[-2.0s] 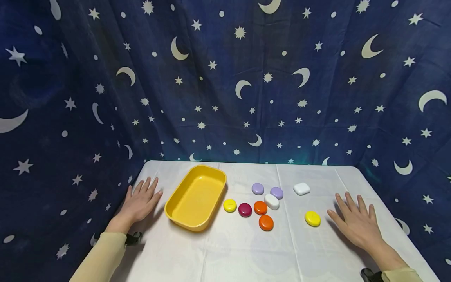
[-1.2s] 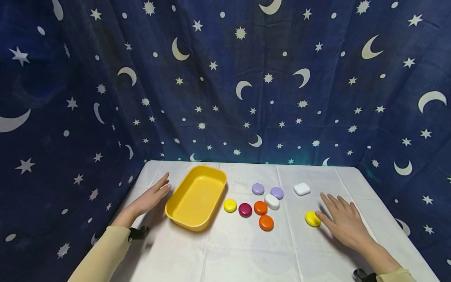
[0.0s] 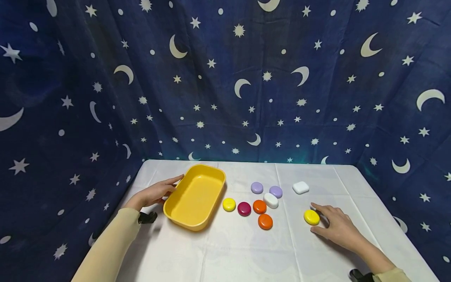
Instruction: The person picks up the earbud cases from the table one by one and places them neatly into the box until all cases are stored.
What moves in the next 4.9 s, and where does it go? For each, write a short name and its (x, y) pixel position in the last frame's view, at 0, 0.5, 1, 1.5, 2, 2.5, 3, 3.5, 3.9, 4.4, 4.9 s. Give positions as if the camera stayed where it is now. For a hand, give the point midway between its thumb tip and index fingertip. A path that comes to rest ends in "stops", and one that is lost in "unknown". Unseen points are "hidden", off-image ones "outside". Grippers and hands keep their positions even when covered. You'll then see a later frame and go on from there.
round yellow earbud case: (311, 217) (311, 217) (311, 217) (311, 216) (312, 217) (303, 210) (266, 192) (227, 185) (209, 188) (203, 199) (205, 204)
left hand: (181, 183) (177, 188) (175, 195) stops
right hand: (314, 218) (314, 219) (313, 218) (312, 218) (312, 219) (304, 212) (266, 195) (227, 189) (209, 191) (203, 200) (204, 196)

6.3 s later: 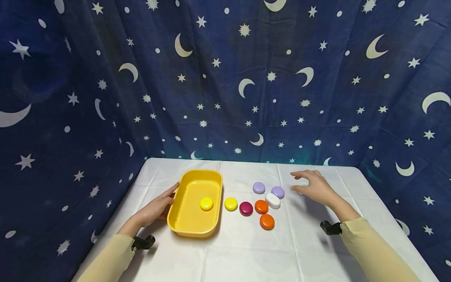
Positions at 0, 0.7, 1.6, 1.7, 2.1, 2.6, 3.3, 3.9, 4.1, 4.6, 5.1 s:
white rectangular earbud case: (303, 188) (303, 188) (303, 189) (302, 190) (302, 190) (301, 190) (297, 186) (268, 176) (255, 175) (225, 179) (203, 188)
right hand: (294, 181) (309, 185) (307, 188) (306, 189) (304, 192) (304, 192) (299, 188) (270, 179) (257, 178) (227, 182) (205, 191)

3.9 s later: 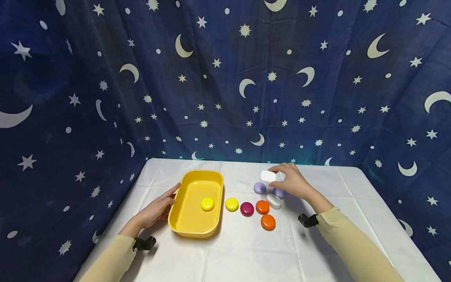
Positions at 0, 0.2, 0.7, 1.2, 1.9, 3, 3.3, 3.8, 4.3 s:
white rectangular earbud case: (268, 176) (255, 175) (226, 179) (204, 188) (192, 197) (191, 203) stops
right hand: (271, 179) (258, 178) (228, 182) (206, 191) (194, 201) (222, 185) (239, 180) (264, 177) (278, 178)

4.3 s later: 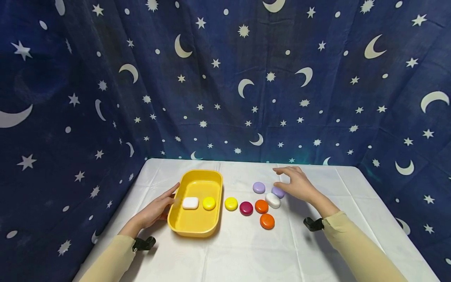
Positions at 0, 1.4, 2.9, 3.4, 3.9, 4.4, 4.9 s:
round lavender earbud case: (278, 192) (278, 192) (277, 192) (279, 186) (265, 179) (236, 183) (216, 189)
right hand: (276, 178) (283, 192) (279, 193) (281, 187) (266, 181) (236, 184) (217, 192)

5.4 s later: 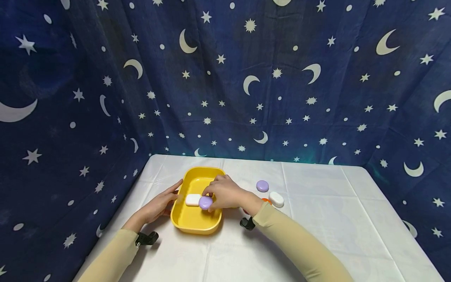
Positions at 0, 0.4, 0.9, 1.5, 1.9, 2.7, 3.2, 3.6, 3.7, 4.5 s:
round lavender earbud case: (206, 203) (204, 207) (197, 212) stops
right hand: (207, 206) (204, 208) (212, 198) (241, 188) (260, 188) (277, 198) stops

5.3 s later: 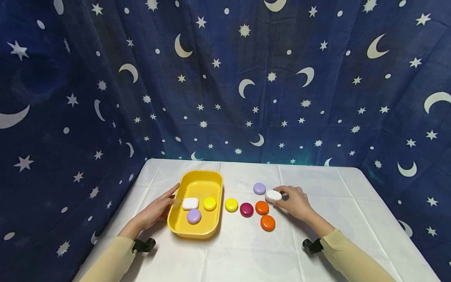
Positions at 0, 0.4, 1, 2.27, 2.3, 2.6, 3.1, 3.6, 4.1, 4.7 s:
white oval earbud case: (273, 196) (263, 186) (234, 179) (212, 186) stops
right hand: (275, 198) (265, 188) (236, 182) (212, 187) (213, 188) (214, 186) (224, 180) (242, 177) (261, 175) (264, 179)

